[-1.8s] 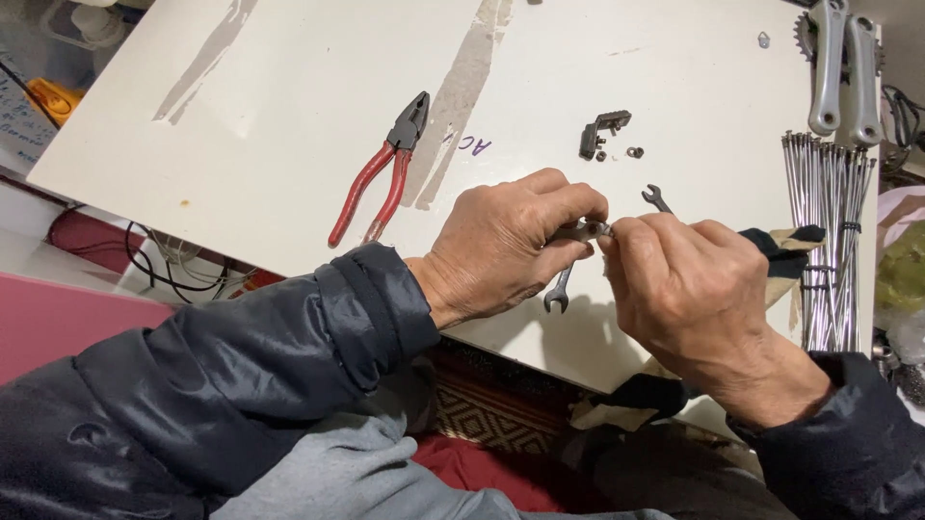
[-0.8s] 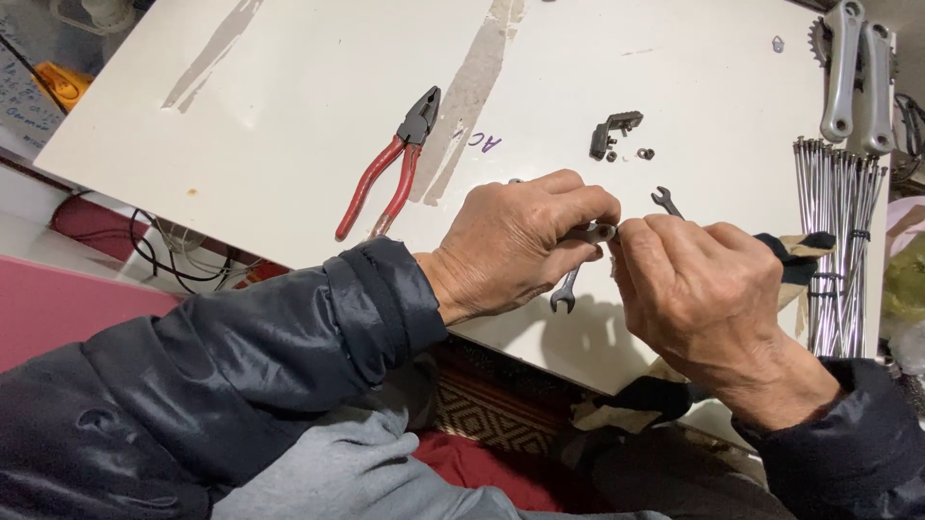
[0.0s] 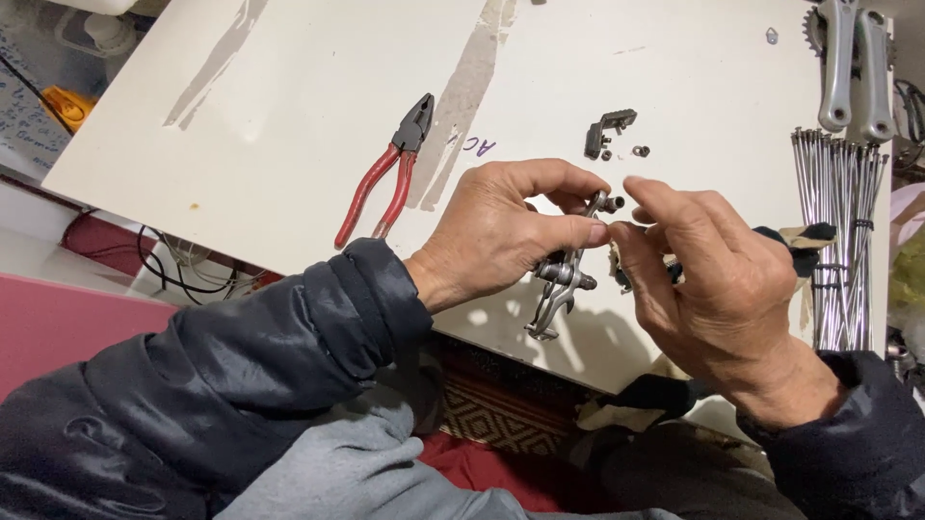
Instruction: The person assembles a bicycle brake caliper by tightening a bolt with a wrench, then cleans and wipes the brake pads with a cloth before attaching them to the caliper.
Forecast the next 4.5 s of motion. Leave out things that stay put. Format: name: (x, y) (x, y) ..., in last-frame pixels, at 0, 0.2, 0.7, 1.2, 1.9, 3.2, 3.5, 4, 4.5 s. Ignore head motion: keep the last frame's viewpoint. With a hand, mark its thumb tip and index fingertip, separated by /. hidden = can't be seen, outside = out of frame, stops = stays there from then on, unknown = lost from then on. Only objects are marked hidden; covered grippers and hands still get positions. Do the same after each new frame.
silver brake caliper: (565, 270) (566, 274) (554, 244) (551, 260) (548, 268) (543, 291) (544, 289) (549, 271) (551, 274)
larger open-end wrench: (566, 267) (566, 267) (566, 267) (603, 256) (615, 254) (656, 285) (652, 292) (639, 258) (630, 301)
black and beige striped cloth: (792, 260) (792, 260) (792, 260) (792, 260) (792, 260) (792, 260) (792, 260) (792, 260) (720, 330)
left hand: (606, 231)/(610, 192) (610, 235)/(615, 197) (580, 191)/(590, 155) (580, 209)/(590, 176) (585, 224)/(599, 197) (594, 235)/(620, 228) (592, 228)/(619, 224) (578, 204)/(599, 200) (580, 206)/(603, 204)
right hand: (618, 221)/(632, 185) (619, 215)/(631, 188) (562, 275)/(608, 269) (593, 258)/(599, 252) (618, 269)/(612, 261) (623, 253)/(641, 309) (622, 246)/(605, 286) (620, 256)/(610, 263) (664, 286)/(677, 263)

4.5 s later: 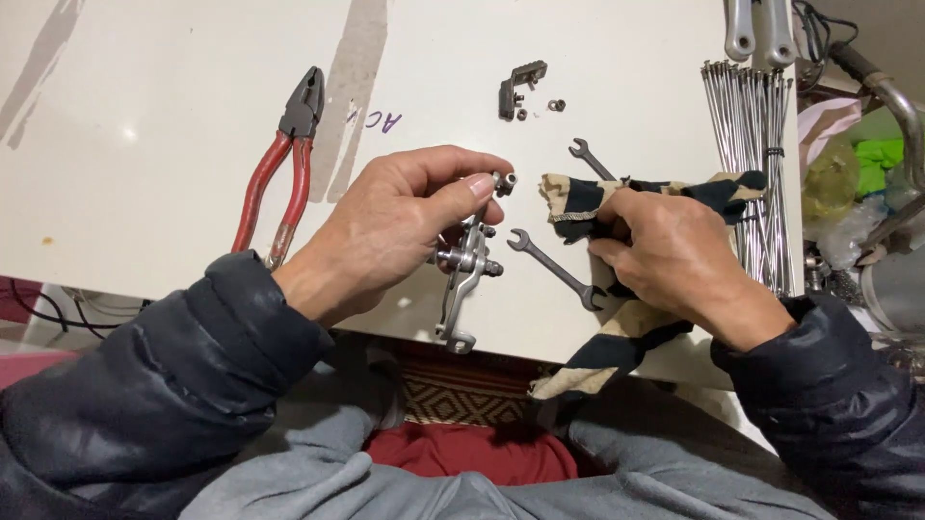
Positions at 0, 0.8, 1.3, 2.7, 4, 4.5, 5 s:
silver brake caliper: (468, 260) (474, 265) (469, 268) (460, 294) (469, 281) (473, 278) (465, 249)
smaller open-end wrench: (604, 173) (600, 169) (595, 163) (573, 247) (566, 224) (560, 213) (602, 207)
left hand: (486, 181)/(513, 174) (495, 185)/(520, 179) (490, 189)/(518, 183) (511, 231)/(528, 239) (505, 209)/(529, 210) (507, 201)/(522, 203) (474, 166)/(491, 171)
right hand: (595, 247)/(605, 220) (603, 172)/(621, 198) (597, 176)/(593, 155) (557, 247)/(527, 226) (540, 234)/(527, 223) (539, 226)/(528, 207) (586, 206)/(578, 187)

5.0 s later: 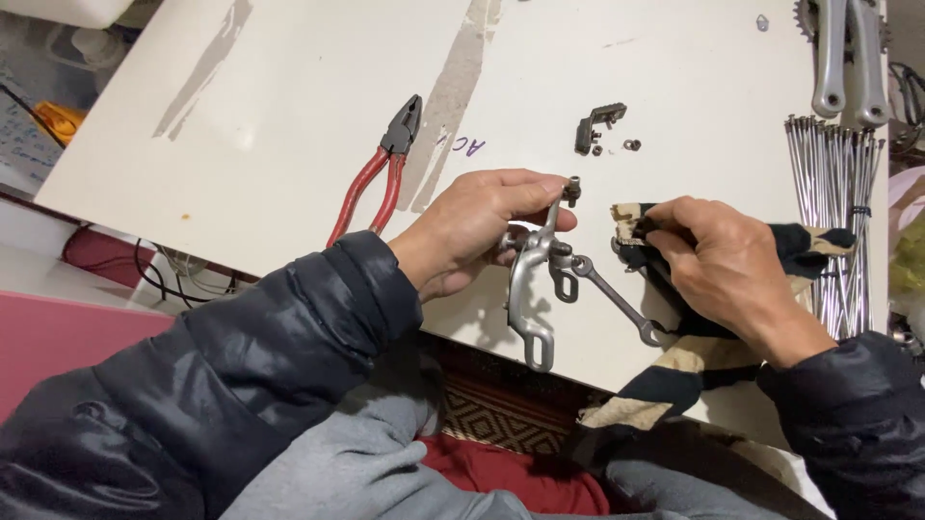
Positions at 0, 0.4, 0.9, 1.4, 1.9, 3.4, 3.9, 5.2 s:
silver brake caliper: (538, 260) (539, 251) (560, 232) (556, 231) (557, 232) (532, 218) (528, 227) (529, 230)
smaller open-end wrench: (672, 238) (691, 253) (713, 259) stops
dark brake pad: (582, 136) (582, 136) (582, 136) (582, 136) (582, 136) (581, 132) (597, 165) (628, 151)
left hand: (557, 186)/(570, 192) (561, 176)/(576, 179) (561, 146)/(578, 147) (552, 150)/(569, 156) (572, 176)/(577, 169) (543, 180)/(533, 185) (539, 182)/(531, 185) (545, 196)/(536, 190)
right hand: (656, 236)/(649, 218) (632, 248)/(632, 204) (539, 333)/(574, 203) (557, 330)/(587, 192) (561, 325)/(596, 187) (574, 142)/(593, 129) (588, 181)/(596, 151) (640, 142)/(632, 154)

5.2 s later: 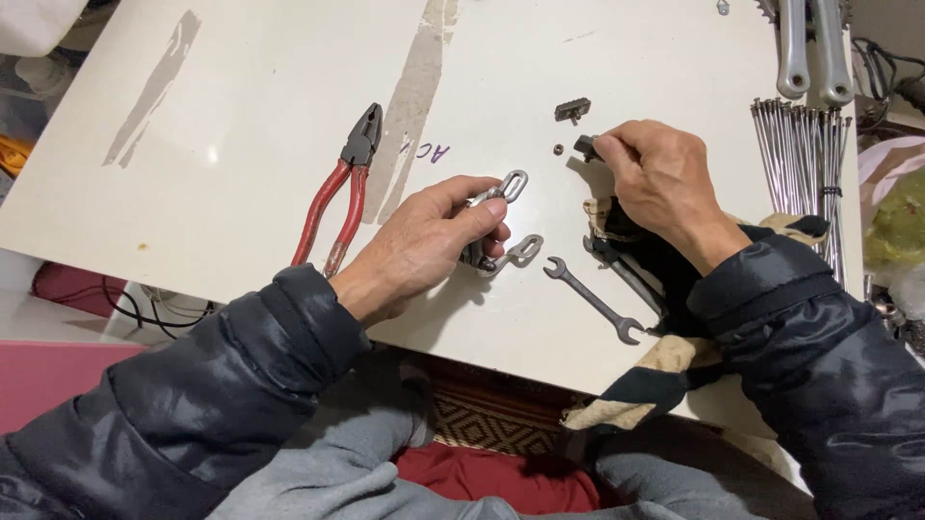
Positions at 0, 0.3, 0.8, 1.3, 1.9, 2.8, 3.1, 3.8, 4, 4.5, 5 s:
silver brake caliper: (491, 235) (493, 236) (493, 242) (513, 244) (497, 203) (450, 229) stops
dark brake pad: (588, 147) (586, 151) (644, 135) (578, 195) (576, 201) (581, 225) (609, 255) (614, 248) (602, 241) (627, 254) (633, 262)
black and beige striped cloth: (676, 296) (676, 296) (676, 296) (676, 296) (676, 296) (676, 296) (676, 296) (703, 310) (713, 307) (707, 286) (644, 313)
left hand: (502, 201)/(498, 193) (503, 204)/(499, 194) (495, 207)/(509, 187) (523, 211)/(538, 200) (504, 177)/(501, 159) (545, 217)/(544, 167) (605, 284)/(629, 216) (599, 246)/(604, 244) (587, 240)/(592, 244) (614, 253)/(616, 244) (632, 265)/(616, 267)
right hand: (603, 136)/(597, 149) (601, 137)/(594, 148) (665, 126)/(647, 118) (592, 182)/(575, 178) (596, 191)/(574, 189) (596, 208)/(576, 214) (615, 236)/(612, 243) (753, 247)/(768, 229) (800, 220)/(814, 222) (810, 216)/(817, 181) (656, 265)/(626, 244)

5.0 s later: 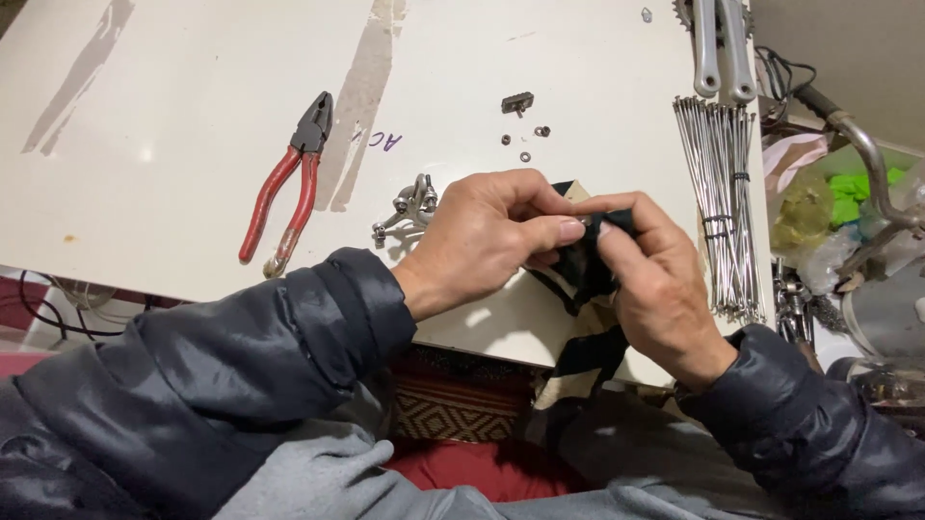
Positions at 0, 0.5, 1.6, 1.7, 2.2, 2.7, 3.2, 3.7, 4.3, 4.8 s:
dark brake pad: (581, 225) (582, 219) (581, 207) (577, 202) (572, 211) (566, 223) (564, 223) (563, 241) (556, 246) (562, 238)
left hand: (580, 230)/(567, 232) (580, 219)/(571, 228) (578, 225)/(580, 191) (570, 215)/(583, 171) (572, 210)/(578, 204) (560, 212)/(563, 207) (556, 205)/(579, 200) (567, 218)/(591, 207) (563, 222)/(582, 211) (561, 217)/(575, 212)
right hand: (601, 230)/(575, 213) (592, 210)/(581, 211) (608, 214)/(600, 185) (616, 207)/(618, 181) (578, 245)/(583, 209) (581, 239)/(586, 218) (600, 228)/(598, 208) (580, 225)/(578, 216) (574, 233)/(574, 229) (590, 218)/(587, 208)

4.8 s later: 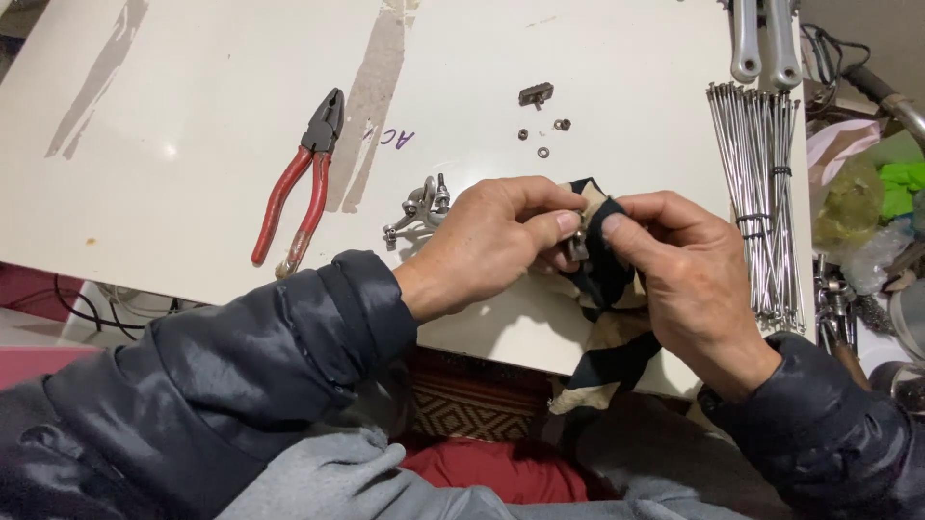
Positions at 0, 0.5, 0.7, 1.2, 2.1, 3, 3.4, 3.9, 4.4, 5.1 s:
dark brake pad: (577, 241) (581, 223) (582, 222) (587, 218) (585, 212) (586, 221) (577, 221) (579, 222) (576, 212) (599, 212)
left hand: (575, 219)/(591, 213) (575, 222)/(567, 226) (567, 230)/(577, 207) (574, 239)/(595, 195) (577, 232)/(592, 193) (570, 228)/(592, 198) (572, 224)/(591, 192) (572, 226)/(594, 195) (577, 225)/(580, 195) (578, 220)/(578, 217)
right hand: (607, 220)/(604, 209) (612, 221)/(611, 208) (620, 214)/(619, 200) (591, 243)/(601, 210) (598, 231)/(599, 217) (626, 201)/(629, 179) (603, 214)/(606, 205) (614, 213)/(611, 210) (637, 191)/(638, 185) (624, 214)/(621, 193)

